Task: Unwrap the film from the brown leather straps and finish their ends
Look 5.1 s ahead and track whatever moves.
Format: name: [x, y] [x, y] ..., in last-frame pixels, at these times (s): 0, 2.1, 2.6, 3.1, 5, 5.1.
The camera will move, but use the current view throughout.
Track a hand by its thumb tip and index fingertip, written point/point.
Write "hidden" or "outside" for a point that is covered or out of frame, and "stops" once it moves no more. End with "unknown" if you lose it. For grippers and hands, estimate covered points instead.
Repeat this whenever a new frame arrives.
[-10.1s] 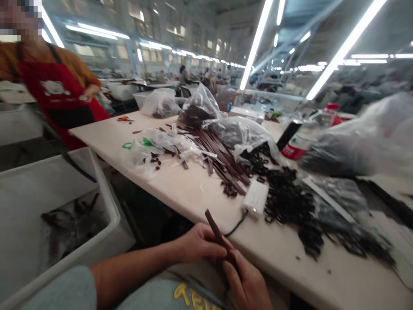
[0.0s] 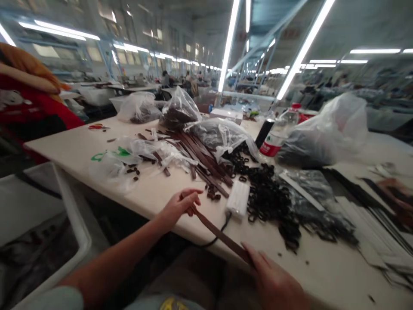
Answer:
brown leather strap: [226, 239] [232, 270] [237, 267] [227, 273] hidden [231, 268]
small brown leather loop: hidden hidden hidden hidden [162, 174] [185, 196]
left hand: [199, 193]/[202, 195] [227, 261]/[223, 272] [237, 260]/[224, 274] [224, 276]/[225, 271] [163, 180]/[161, 171] [183, 199]/[181, 185]

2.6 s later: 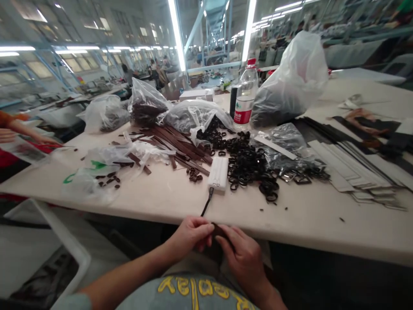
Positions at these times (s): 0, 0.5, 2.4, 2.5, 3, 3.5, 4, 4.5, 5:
brown leather strap: [219, 232] [214, 239] hidden [216, 234] [204, 223] [207, 225] [208, 229] [209, 234] [204, 233]
small brown leather loop: hidden hidden [132, 173] [156, 187] [195, 219] [204, 223] [205, 225] hidden hidden
left hand: [216, 226]/[210, 241] [211, 242]/[214, 238] [135, 179]/[131, 171] [154, 190]/[151, 178] [195, 228]/[196, 199] [204, 228]/[208, 218] [204, 229]/[208, 221] [199, 224]/[203, 219] [203, 236]/[207, 225]
right hand: [221, 236]/[217, 229] [218, 242]/[214, 243] unknown

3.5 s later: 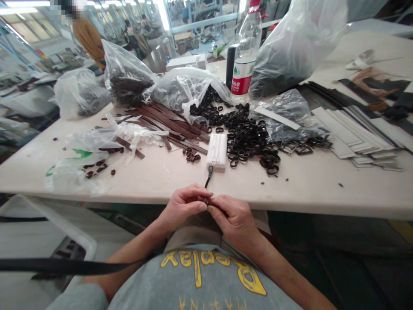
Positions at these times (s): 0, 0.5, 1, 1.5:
right hand: [209, 206]/[203, 206] [212, 210]/[213, 219] [216, 219]/[216, 221] [213, 220]/[214, 222]

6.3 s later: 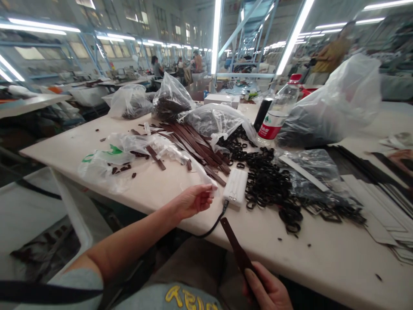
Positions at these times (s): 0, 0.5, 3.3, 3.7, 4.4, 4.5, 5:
brown leather strap: hidden [236, 251] [223, 198] [227, 214] [221, 224] [222, 224] [233, 245]
clear plastic film sleeve: [199, 171] [203, 178] [220, 188] [229, 219] [228, 236] [229, 236] [244, 263]
left hand: [213, 188]/[215, 190] [215, 189]/[212, 194] [228, 205]/[228, 205] [226, 202]/[228, 198] [212, 195]/[213, 191] [214, 198]/[214, 194] [210, 200]/[208, 196]

